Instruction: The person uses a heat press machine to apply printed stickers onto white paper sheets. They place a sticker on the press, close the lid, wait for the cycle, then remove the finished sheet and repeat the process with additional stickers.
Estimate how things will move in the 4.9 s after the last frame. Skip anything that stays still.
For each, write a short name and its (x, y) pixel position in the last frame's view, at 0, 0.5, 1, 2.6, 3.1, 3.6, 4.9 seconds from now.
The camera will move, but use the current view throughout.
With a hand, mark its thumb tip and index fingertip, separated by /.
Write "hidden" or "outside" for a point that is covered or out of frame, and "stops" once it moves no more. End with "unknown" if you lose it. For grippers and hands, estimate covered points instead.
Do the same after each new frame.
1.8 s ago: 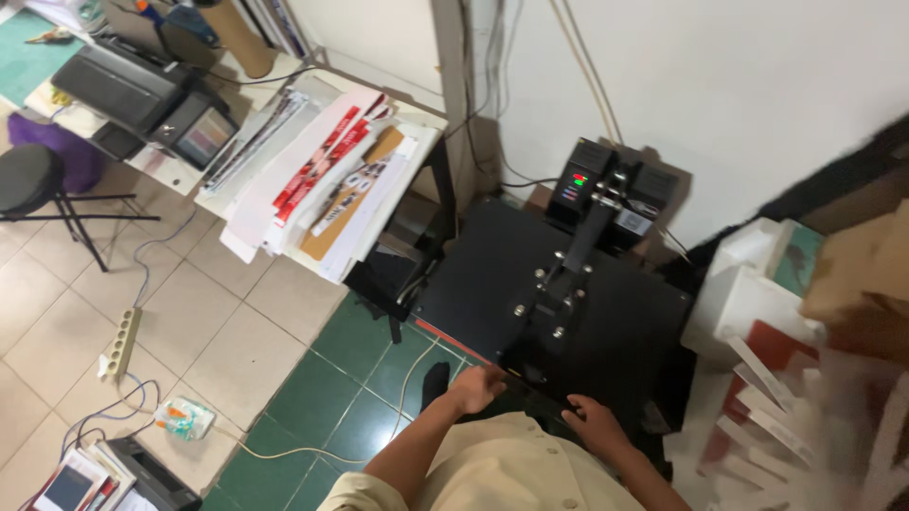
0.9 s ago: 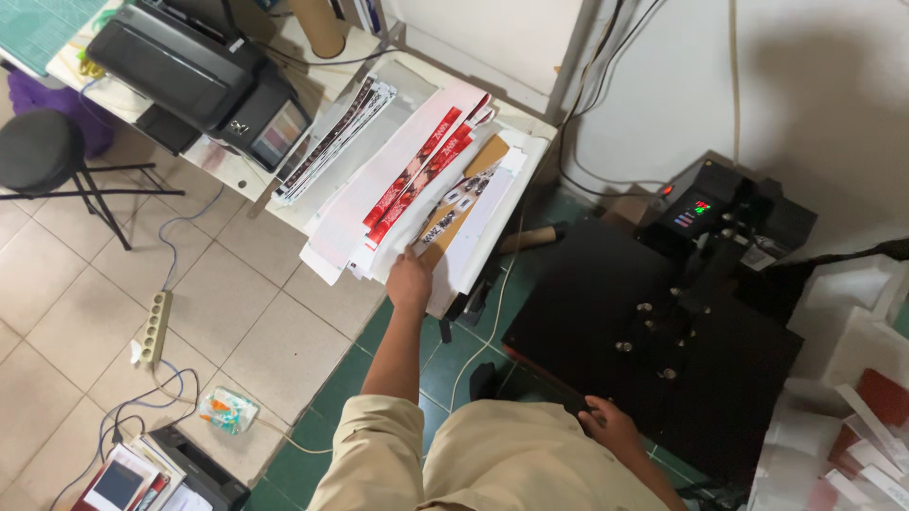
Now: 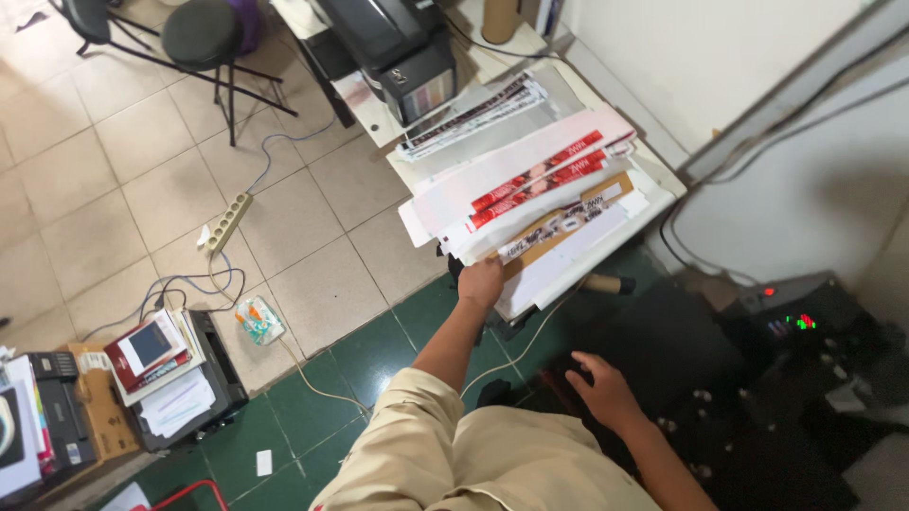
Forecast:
left hand: (498, 268)/(496, 268) (517, 261)/(516, 261) (520, 267)/(519, 257) unknown
right hand: (569, 375)/(575, 354) (601, 423)/(613, 411) (607, 486)/(616, 476) outside outside outside outside

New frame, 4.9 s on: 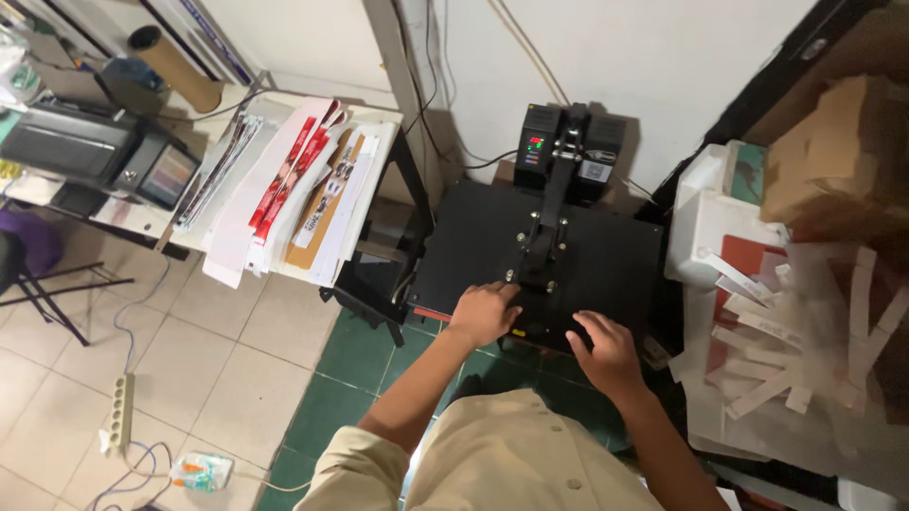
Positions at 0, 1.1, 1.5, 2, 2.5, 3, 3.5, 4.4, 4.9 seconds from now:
left hand: (516, 311)/(514, 290) (486, 350)/(498, 350) (476, 336)/(489, 332) (499, 340)/(503, 338) (514, 337)/(521, 330) (510, 342)/(515, 333) (510, 346)/(511, 325) stops
right hand: (570, 334)/(577, 315) (561, 380)/(572, 369) (545, 360)/(555, 350) (552, 359)/(556, 348) (567, 353)/(571, 343) (563, 351)/(566, 340) (559, 354)/(568, 334) (560, 360)/(568, 346) (561, 358)/(568, 344)

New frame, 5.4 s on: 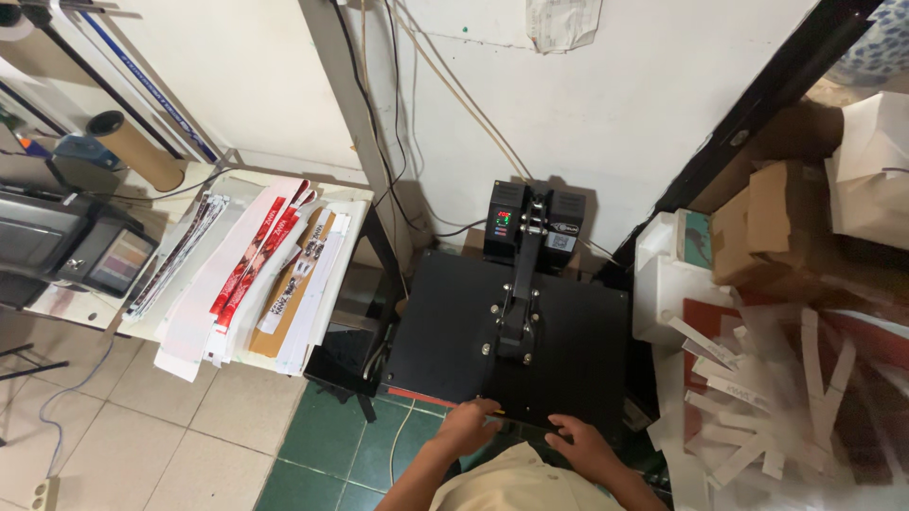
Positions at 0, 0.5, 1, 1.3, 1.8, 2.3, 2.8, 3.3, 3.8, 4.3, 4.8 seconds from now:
left hand: (496, 426)/(497, 404) (497, 424)/(498, 406) (503, 431)/(506, 422) (489, 428)/(497, 426) (465, 431)/(467, 425) (459, 433)/(461, 427) (481, 438)/(485, 427) (518, 436)/(516, 409) (513, 435)/(509, 424) (521, 420)/(518, 413) (538, 369)/(536, 360)
right hand: (547, 436)/(551, 418) (546, 439)/(553, 424) (551, 469)/(561, 455) (544, 469)/(551, 456) (523, 468)/(530, 454) (512, 462)/(521, 449) (514, 456)/(521, 442) (528, 386)/(519, 398) (524, 396)/(506, 403) (529, 377)/(513, 389) (551, 343)/(538, 351)

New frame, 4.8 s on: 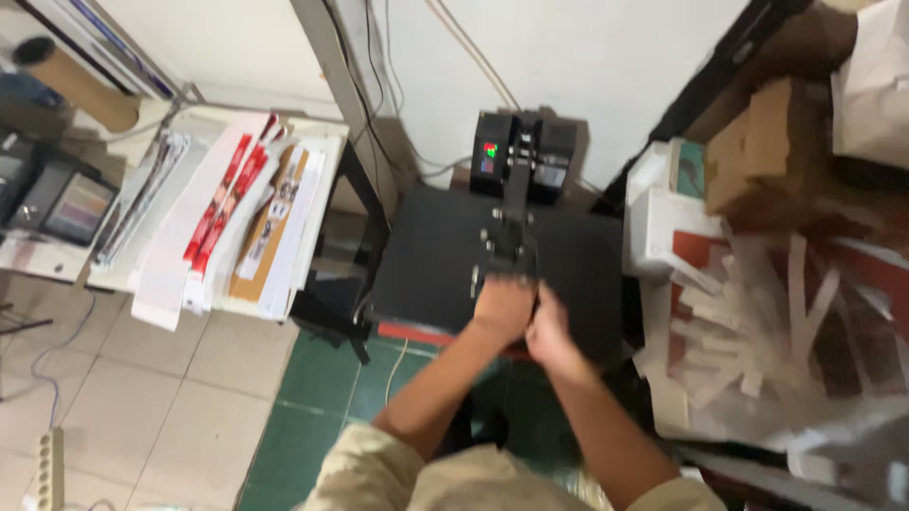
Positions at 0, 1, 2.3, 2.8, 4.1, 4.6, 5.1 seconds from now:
black heat press lid with handle: (497, 270) (508, 254) stops
red sliding press tray: (423, 336) (423, 336) (489, 330) (486, 352) (486, 366) stops
left hand: (529, 300)/(526, 291) (579, 223)/(571, 173) (496, 415)/(485, 365) (487, 491)/(479, 427) (412, 350)/(421, 346) (373, 310)/(373, 305) (416, 259)/(410, 254)
right hand: (542, 276)/(528, 284) (549, 380)/(544, 382) (564, 485)/(571, 491) outside (525, 438)/(534, 431) (540, 442)/(551, 453) (438, 386)/(449, 386)

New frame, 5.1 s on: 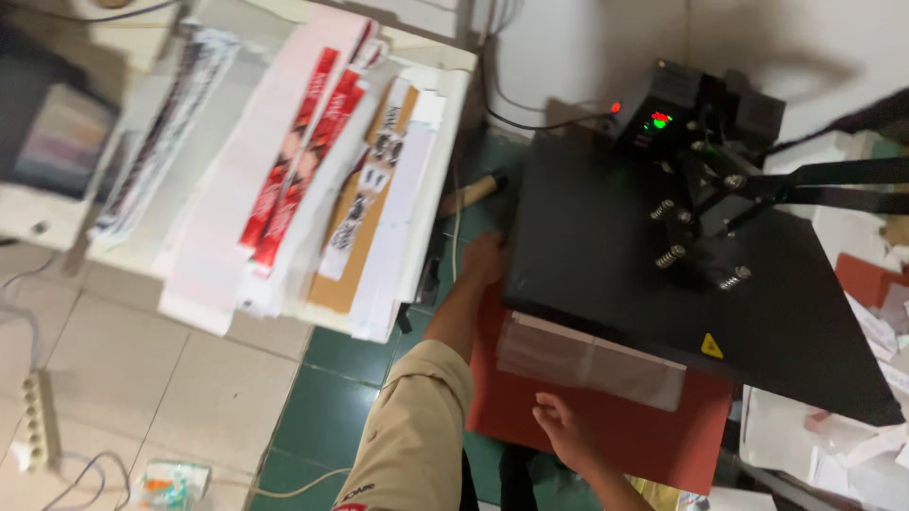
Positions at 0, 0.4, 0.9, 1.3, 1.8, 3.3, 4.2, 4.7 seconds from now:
white transfer paper strip: hidden hidden hidden (507, 263) (542, 377) outside outside outside
left hand: (517, 238)/(504, 228) (513, 239)/(513, 238) (521, 240)/(513, 241) (508, 261)/(501, 265) (486, 434)/(498, 421) (544, 507)/(536, 472) (458, 464)/(439, 433) (483, 465)/(465, 435)
right hand: (535, 400)/(536, 391) (560, 435)/(564, 431) (545, 421)/(551, 422) (542, 453)/(553, 451) (531, 434)/(532, 416) outside outside (881, 448)/outside

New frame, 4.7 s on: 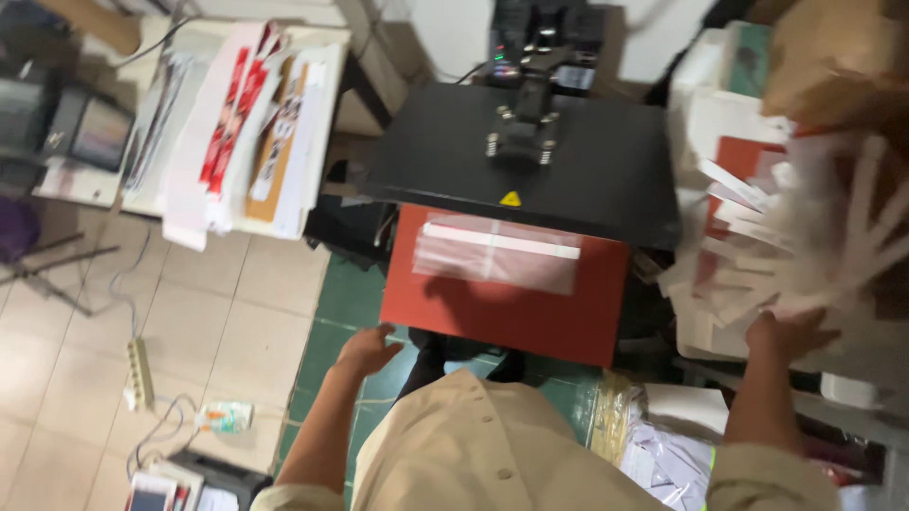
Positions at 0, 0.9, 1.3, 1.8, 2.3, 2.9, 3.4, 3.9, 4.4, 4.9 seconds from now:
white transfer paper strip: (500, 241) (499, 243) (504, 243) (520, 252) (542, 297) (560, 340) (668, 337) (890, 242) outside (872, 193)
left hand: (401, 345)/(392, 328) (440, 240)/(432, 221) (440, 235)/(445, 227) (480, 285)/(483, 281) (490, 299)/(498, 290) (546, 371)/(551, 365) (534, 372)/(535, 362) (510, 352)/(510, 340) (570, 328)/(566, 314) (563, 331)/(556, 315)
right hand: (768, 306)/(836, 304) (525, 336)/(533, 318) (530, 340)/(543, 325) (532, 334)/(540, 321) (547, 322)/(548, 316) (565, 349)/(552, 348) (725, 350)/(709, 347) outside (890, 261)/(905, 260) (768, 264)/(775, 271)

